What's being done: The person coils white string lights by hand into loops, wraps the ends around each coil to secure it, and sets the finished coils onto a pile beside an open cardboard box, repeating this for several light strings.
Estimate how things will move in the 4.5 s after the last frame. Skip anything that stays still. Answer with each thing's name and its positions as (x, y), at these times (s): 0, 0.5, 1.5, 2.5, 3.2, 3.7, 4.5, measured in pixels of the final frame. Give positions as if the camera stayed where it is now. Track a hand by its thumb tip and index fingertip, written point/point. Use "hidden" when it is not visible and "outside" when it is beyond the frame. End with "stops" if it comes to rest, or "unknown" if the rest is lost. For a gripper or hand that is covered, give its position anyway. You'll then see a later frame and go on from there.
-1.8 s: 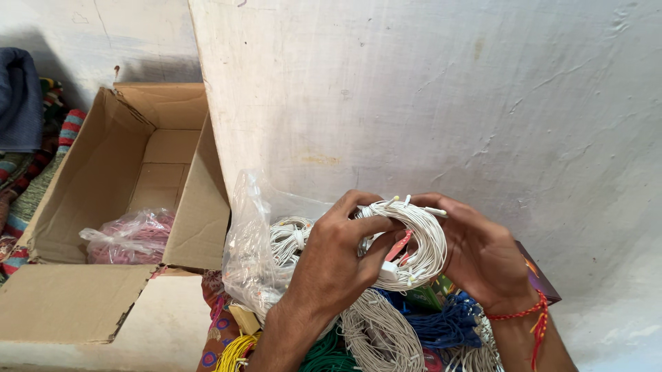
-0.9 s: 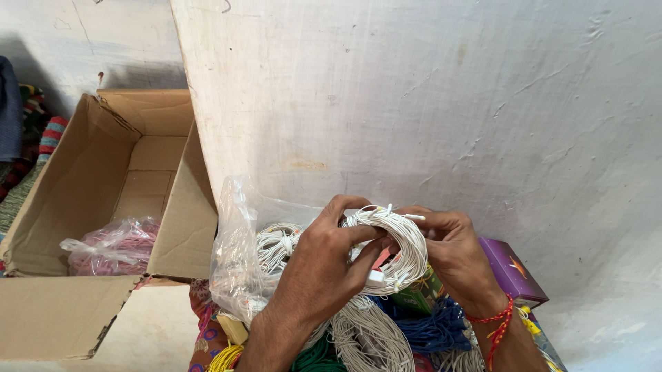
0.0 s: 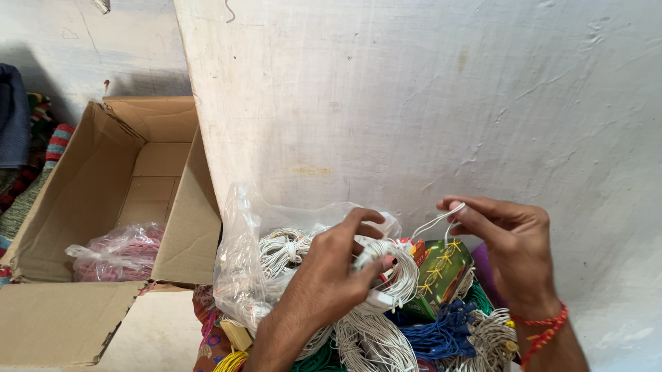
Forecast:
coil of white string lights: (381, 273) (385, 250) (388, 234) (373, 240) (390, 293) (388, 322) (370, 272)
left hand: (390, 264)/(381, 223) (383, 231)/(371, 196) (381, 224)/(360, 186) (341, 199)/(357, 202) (397, 270)/(411, 240) (390, 295)/(422, 265) (388, 274)/(389, 215)
right hand: (459, 213)/(453, 201) (457, 199)/(429, 213) (397, 232)/(397, 216) (387, 246)/(405, 214) (407, 245)/(394, 236) (424, 270)/(413, 242) (467, 269)/(459, 260)

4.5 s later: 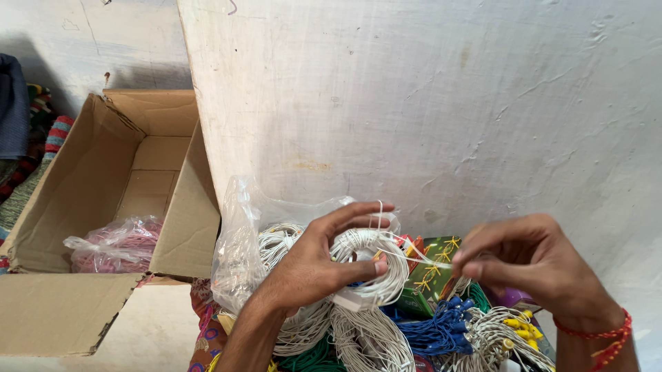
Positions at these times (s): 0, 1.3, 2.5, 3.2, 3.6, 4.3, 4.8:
coil of white string lights: (368, 269) (357, 249) (386, 287) (372, 283) (344, 246) (382, 266) (389, 274)
left hand: (387, 271)/(388, 211) (346, 240)/(353, 191) (383, 275)/(385, 191) (375, 267)/(392, 240) (340, 227)/(354, 214) (391, 263)/(400, 238) (372, 266)/(398, 228)
right hand: (467, 266)/(459, 256) (499, 189)/(508, 175) (404, 260)/(386, 254) (434, 223)/(419, 204) (499, 217)/(490, 211) (422, 210)/(381, 228) (404, 246)/(377, 241)

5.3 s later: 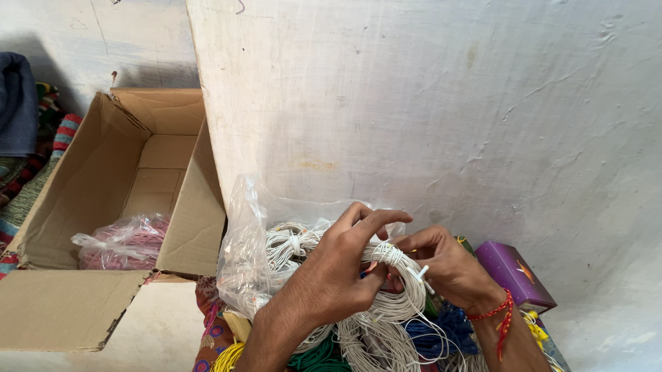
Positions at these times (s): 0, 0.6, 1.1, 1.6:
coil of white string lights: (389, 281) (365, 252) (332, 218) (394, 272)
left hand: (387, 273)/(409, 221) (357, 232)/(369, 219) (329, 214)/(331, 191) (400, 269)/(411, 235)
right hand: (399, 262)/(384, 253) (456, 241)/(445, 256) (471, 244)/(473, 264) (417, 244)/(390, 230)

